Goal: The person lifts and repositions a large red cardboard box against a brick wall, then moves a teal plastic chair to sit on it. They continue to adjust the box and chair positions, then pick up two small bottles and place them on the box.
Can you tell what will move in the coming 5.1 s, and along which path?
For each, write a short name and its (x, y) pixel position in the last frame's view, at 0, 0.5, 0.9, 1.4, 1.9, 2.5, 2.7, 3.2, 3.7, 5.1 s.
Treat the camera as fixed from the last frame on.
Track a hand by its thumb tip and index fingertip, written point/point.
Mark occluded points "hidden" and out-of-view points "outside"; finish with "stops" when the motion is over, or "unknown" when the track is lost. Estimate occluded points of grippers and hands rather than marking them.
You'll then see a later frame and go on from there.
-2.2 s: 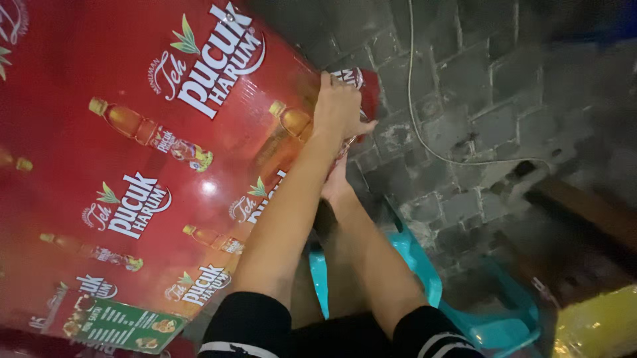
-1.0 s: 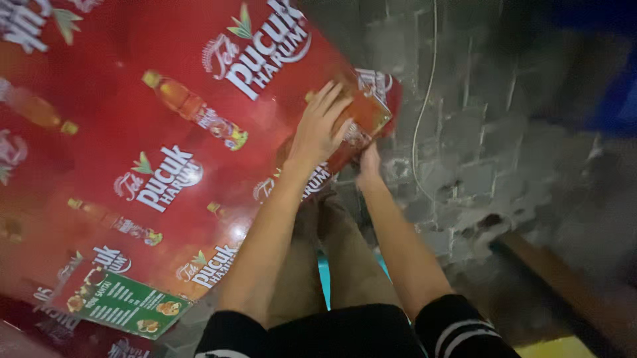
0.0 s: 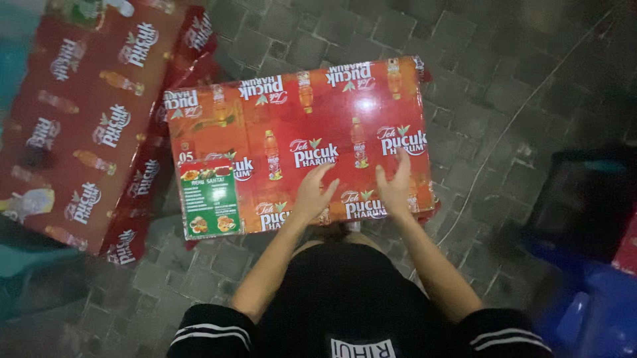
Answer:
red Teh Pucuk table with green menu: (301, 149) (301, 149) (301, 149) (301, 149) (301, 149) (301, 149) (301, 149) (301, 149) (301, 149) (245, 187)
left hand: (337, 182)/(332, 165) (314, 184)/(309, 173) (292, 199)/(287, 191) (266, 213)/(263, 206) (222, 221)/(219, 212) (141, 238)/(135, 231) (127, 243)/(120, 237) (110, 229)/(109, 221) (122, 228)/(130, 221) (198, 211)/(198, 211)
right hand: (378, 167)/(399, 148) (356, 156)/(371, 132) (345, 159)/(353, 137) (315, 171)/(320, 147) (272, 179)/(277, 155) (176, 197)/(167, 186) (170, 194)/(165, 188) (174, 188)/(168, 180) (181, 227)/(188, 215) (229, 239)/(236, 237)

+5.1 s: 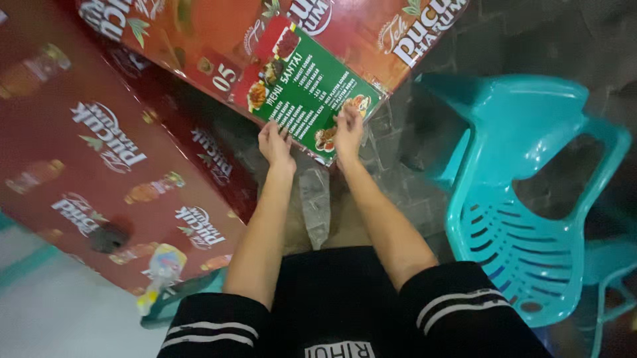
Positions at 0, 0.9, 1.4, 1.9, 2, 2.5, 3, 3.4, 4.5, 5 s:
red Teh Pucuk table with green menu: (289, 35) (292, 41) (303, 49) (331, 65) (328, 66) (329, 57) (346, 23) stops
left hand: (274, 119)/(272, 120) (280, 125)/(290, 121) (284, 128)/(293, 126) (320, 146)/(328, 139) (321, 147)/(329, 139) (325, 141)/(313, 139) (299, 124)/(287, 116) (261, 117)/(248, 108) (241, 104)/(230, 92) (282, 63)/(273, 48)
right hand: (340, 107)/(342, 99) (349, 106)/(335, 108) (357, 106)/(354, 104) (392, 123)/(384, 120) (392, 123)/(385, 120) (391, 121)/(399, 110) (363, 118)/(397, 98) (335, 119)/(373, 92) (346, 107)/(373, 85) (349, 69)/(350, 72)

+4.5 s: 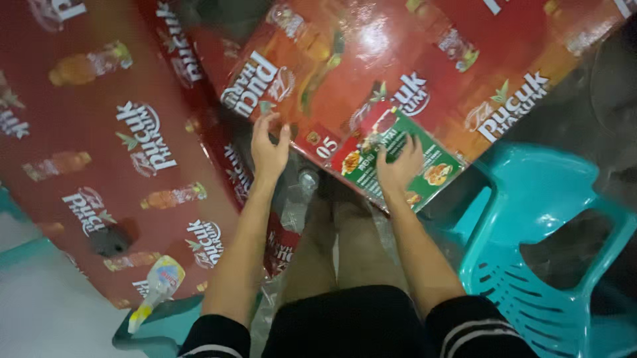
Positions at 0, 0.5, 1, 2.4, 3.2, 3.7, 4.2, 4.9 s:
red Teh Pucuk table with green menu: (408, 65) (408, 65) (408, 65) (389, 73) (379, 68) (374, 63) (374, 55) (370, 55)
left hand: (286, 128)/(277, 115) (335, 97)/(329, 83) (309, 82)/(304, 73) (255, 81)/(245, 83) (264, 109)/(244, 104) (275, 69)/(233, 51) (273, 76)/(232, 59) (264, 72)/(232, 58)
right hand: (381, 147)/(411, 132) (393, 114)/(392, 116) (419, 147)/(416, 146) (454, 159)/(449, 168) (469, 130)/(473, 138) (455, 119)/(488, 133) (450, 124)/(482, 136) (446, 124)/(464, 131)

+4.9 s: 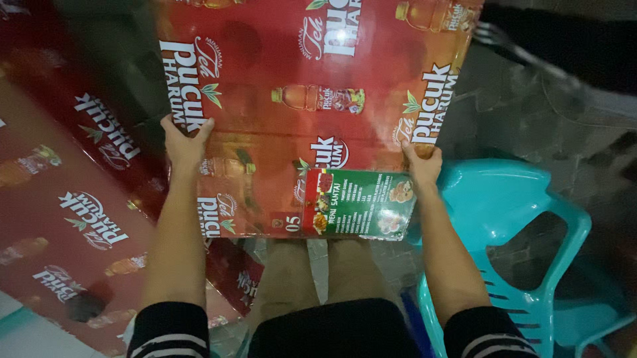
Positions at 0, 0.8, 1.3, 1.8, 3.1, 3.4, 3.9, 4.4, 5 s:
left hand: (210, 122)/(176, 112) (227, 137)/(200, 134) (245, 157)/(206, 142) (334, 214)/(332, 201) (458, 346)/(461, 335) (454, 353)/(457, 342) outside outside (488, 353)/(485, 342)
right hand: (404, 143)/(424, 146) (409, 127)/(429, 123) (394, 137)/(431, 120) (399, 224)/(428, 205) (443, 343)/(455, 327) outside/(443, 348) outside outside (493, 351)/(508, 335)

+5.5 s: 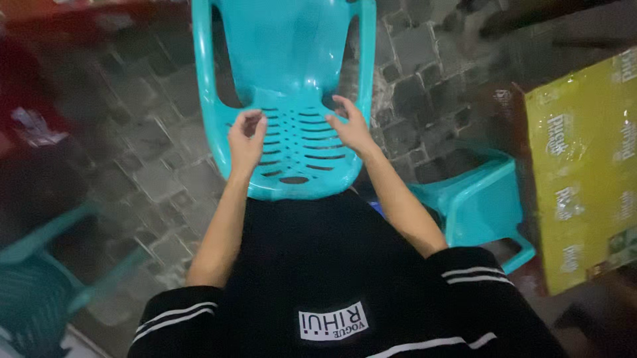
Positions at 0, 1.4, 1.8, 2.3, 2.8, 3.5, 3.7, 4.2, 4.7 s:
teal plastic armchair: (287, 94) (292, 102) (299, 106) (306, 77) (346, 35) outside outside outside outside
left hand: (264, 119)/(261, 113) (221, 107)/(195, 88) (226, 111)/(199, 89) (215, 57)/(179, 20) outside outside outside outside outside
right hand: (327, 117)/(333, 96) (367, 104)/(390, 83) (379, 113)/(403, 91) (400, 88)/(436, 62) (443, 46)/(489, 22) outside outside outside outside

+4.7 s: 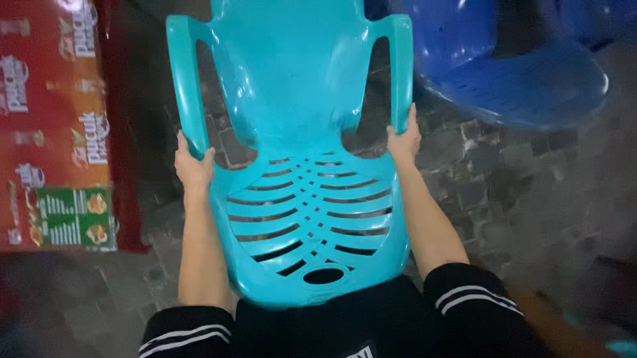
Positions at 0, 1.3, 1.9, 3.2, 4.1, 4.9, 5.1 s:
teal plastic armchair: (299, 147) (315, 129) (312, 124) (298, 89) stops
left hand: (215, 151)/(179, 128) (255, 143)/(229, 130) (255, 140)/(227, 123) (244, 145)/(238, 135) (95, 298)/(88, 290) outside outside
right hand: (388, 126)/(417, 99) (381, 104)/(397, 78) (380, 100)/(395, 74) (267, 139)/(257, 103) (118, 272)/(84, 252) outside outside

